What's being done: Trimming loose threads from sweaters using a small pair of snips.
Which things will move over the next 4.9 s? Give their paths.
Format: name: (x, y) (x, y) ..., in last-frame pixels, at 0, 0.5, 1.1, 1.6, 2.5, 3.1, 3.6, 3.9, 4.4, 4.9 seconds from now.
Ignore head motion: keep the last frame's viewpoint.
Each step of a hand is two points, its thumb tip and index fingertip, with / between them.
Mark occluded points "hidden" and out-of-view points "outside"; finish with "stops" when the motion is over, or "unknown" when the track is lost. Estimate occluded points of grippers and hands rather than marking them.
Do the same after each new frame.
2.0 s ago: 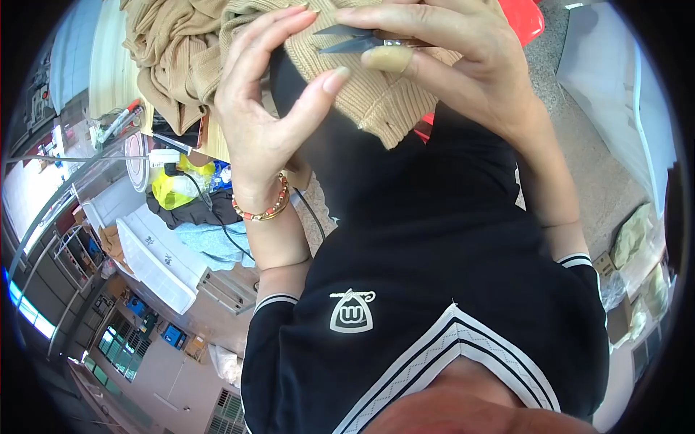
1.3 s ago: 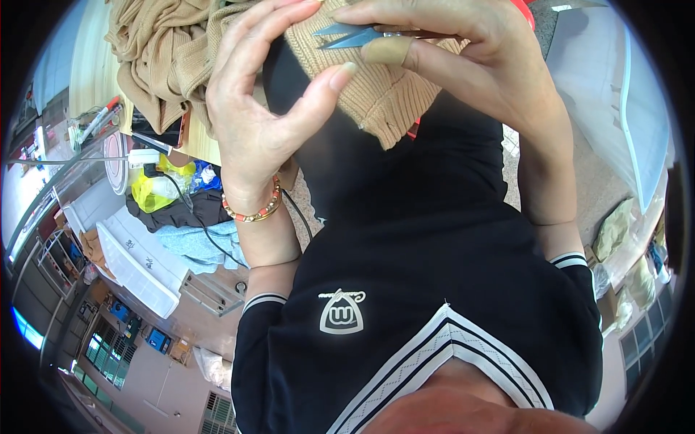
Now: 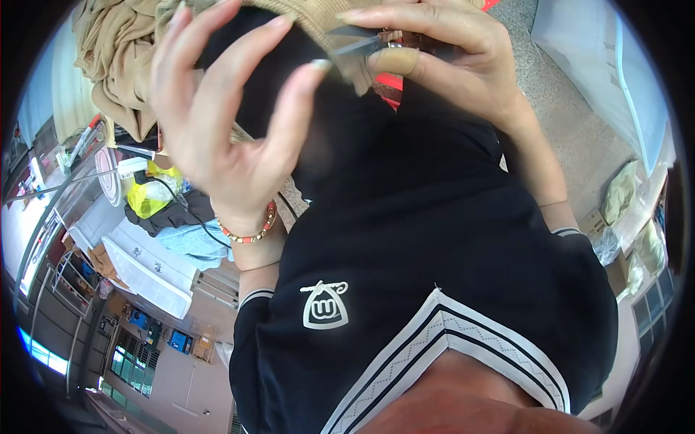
small metal thread snips: (375, 41) (435, 14) (343, 1) (330, 15) (326, 16) (315, 18) outside (470, 1) (532, 18) (532, 25)
tan knit sweater: (331, 24) (386, 33) (226, 3) outside outside outside outside outside hidden hidden
left hand: (298, 62)/(286, 17) (322, 41)/(353, 6) (198, 52)/(207, 24) (198, 48)/(202, 19) (197, 49)/(203, 18) (190, 51)/(198, 19) (215, 26)/outside outside unknown
right hand: (379, 69)/(346, 11) (419, 30)/outside (348, 33)/outside (343, 42)/outside (333, 42)/(298, 16) (325, 35)/(293, 5) outside (478, 15)/outside (530, 24)/(528, 9) (531, 32)/(529, 19)

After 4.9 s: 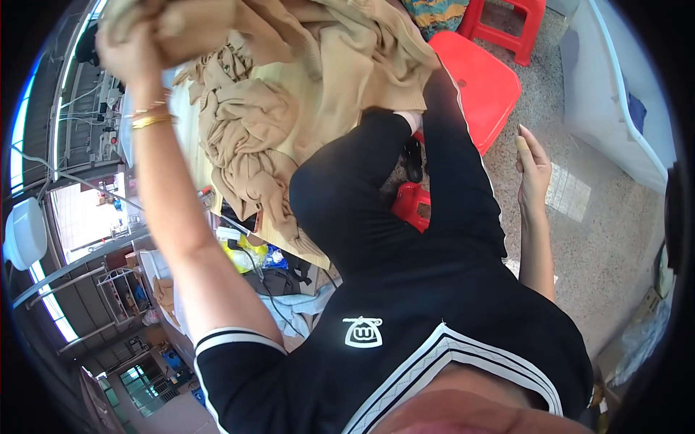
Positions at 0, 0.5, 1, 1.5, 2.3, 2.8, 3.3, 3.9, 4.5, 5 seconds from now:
small metal thread snips: (520, 131) (523, 137) (530, 142) (527, 144) (535, 151) (531, 137) (510, 85) (402, 108) (385, 213) (356, 264)
tan knit sweater: (326, 54) (339, 38) (317, 72) (137, 9) (240, 28) stops
tan knit sweater with buttons: (217, 67) (217, 67) (217, 67) (217, 67) (206, 66) (189, 87) (179, 235) (263, 174) (328, 191) (323, 191)
left hand: (142, 26)/(125, 14) (372, 71)/(336, 36) (247, 63)/(262, 58) unknown
right hand: (519, 138)/(519, 125) (522, 143)/(525, 130) (527, 150)/(531, 137) (524, 153)/(527, 140) (534, 158)/(537, 148) (533, 147)/(536, 134) (510, 88)/(508, 74) (387, 134)/(379, 98) (368, 250)/(363, 233) (356, 279)/(349, 269)

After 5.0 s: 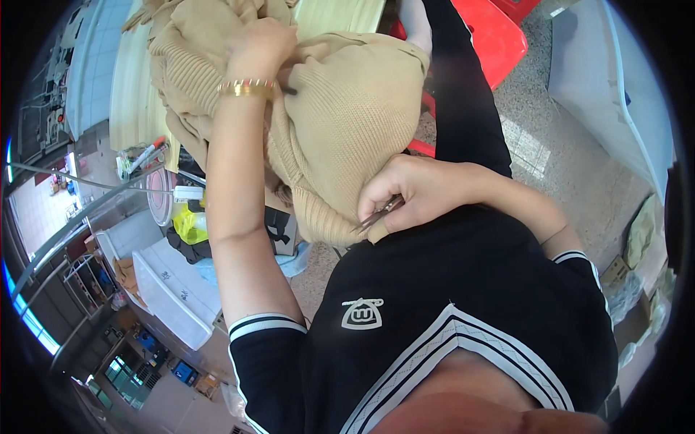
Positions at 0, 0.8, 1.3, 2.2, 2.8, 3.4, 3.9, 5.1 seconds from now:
small metal thread snips: (380, 213) (456, 142) (496, 92) (406, 44) (417, 59) (399, 40) (402, 76) (380, 62)
tan knit sweater with buttons: (326, 119) (408, 54) (353, 89) (331, 104) (340, 99) (337, 107) stops
left hand: (302, 27)/(276, 33) outside unknown
right hand: (383, 232)/(370, 219) (427, 176)/(399, 151) (480, 115)/(446, 93) (381, 77)/(351, 57) (388, 80)/(369, 60) (381, 65)/(351, 39) (368, 112)/(352, 60) (351, 83)/(347, 71)

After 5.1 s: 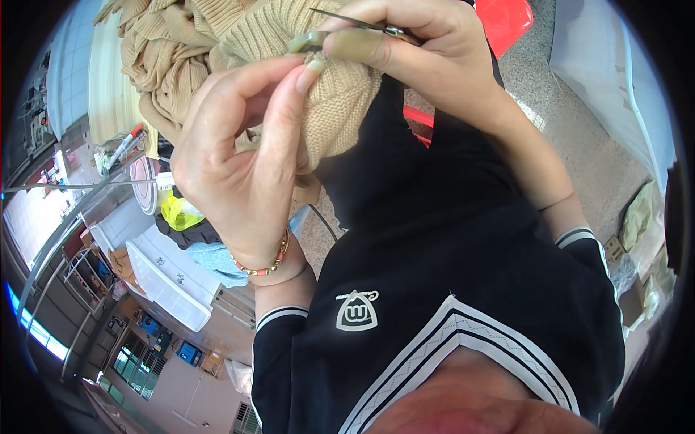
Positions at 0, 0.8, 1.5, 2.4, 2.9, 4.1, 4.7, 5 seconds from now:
small metal thread snips: (371, 26) (422, 36) (380, 36) (380, 27) (402, 26) (370, 20) (383, 14) (398, 11)
tan knit sweater with buttons: (315, 81) (332, 71) (336, 72) (314, 75) (330, 97) (325, 69) (339, 72) (327, 81)
left hand: (293, 77)/(284, 58) (307, 37)/(299, 37) (301, 38)/(290, 37) (264, 56)/(250, 41) (294, 28)/(298, 3) (273, 31)/(272, 14) (309, 15)/(308, 5) (257, 55)/(249, 29)
right hand: (334, 53)/(329, 39) (406, 70)/outside (377, 42)/(369, 14) (370, 74)/(339, 27) (348, 56)/(336, 1) (374, 35)/outside (402, 36)/outside (368, 34)/outside

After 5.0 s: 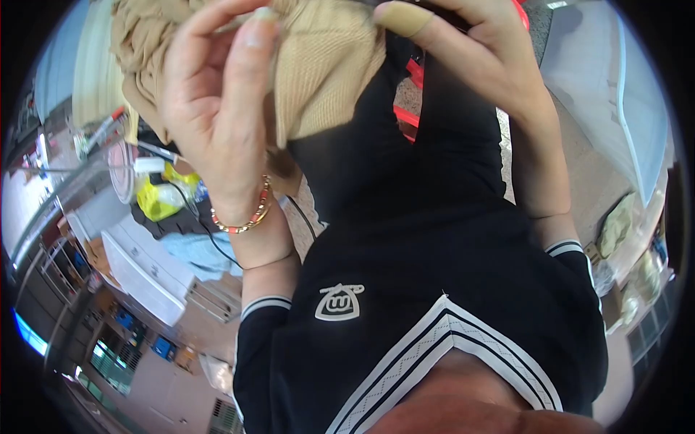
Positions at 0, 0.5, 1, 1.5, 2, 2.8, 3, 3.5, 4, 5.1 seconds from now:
small metal thread snips: (402, 0) (418, 1) (410, 7) (403, 13) (356, 16) (300, 33) (290, 34) (303, 30) (327, 11) (311, 6)
tan knit sweater with buttons: (320, 65) (304, 78) (321, 56) (309, 66) (315, 66) (297, 76) (289, 84) (285, 84) (302, 73) (298, 67)
left hand: (249, 34)/(245, 8) (238, 136)/(244, 101) (266, 83)/(253, 37) (271, 68)/(245, 20) (289, 43)/(284, 32) (209, 47)/(221, 29) (204, 52)/(214, 31) (230, 81)/(213, 56) (267, 61)/(255, 47) (246, 44)/(244, 41)
right hand: (369, 20)/outside (385, 26)/outside outside (372, 33)/outside (358, 45)/outside (326, 48)/(286, 7) (317, 48)/(282, 8) (308, 50)/(270, 23) (307, 29)/(296, 19) (298, 17)/(283, 17)

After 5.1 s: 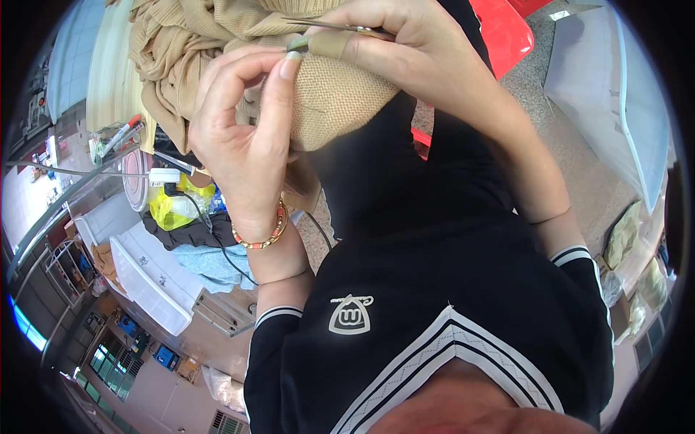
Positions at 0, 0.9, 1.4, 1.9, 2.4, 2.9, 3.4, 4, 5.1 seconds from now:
small metal thread snips: (345, 28) (349, 46) (348, 37) (359, 28) (400, 35) hidden (570, 3) (409, 67) (385, 65)
tan knit sweater with buttons: (331, 87) (325, 89) (326, 86) (334, 84) (317, 100) (390, 107) (364, 102) (351, 118) (352, 108)
left hand: (282, 60)/(280, 57) (271, 47)/(271, 40) (273, 47)/(270, 41) (254, 53)/(250, 39) (268, 141)/(264, 126) (213, 208)/(205, 120) (232, 194)/(243, 126) (314, 97)/(306, 77) (304, 58)/(299, 55)
right hand: (334, 38)/(317, 36) (356, 60)/(344, 18) (349, 52)/(345, 23) (358, 49)/(360, 18) (355, 58)/(365, 42) (611, 34)/(589, 8) outside (390, 93)/(356, 39) (400, 87)/(380, 36)

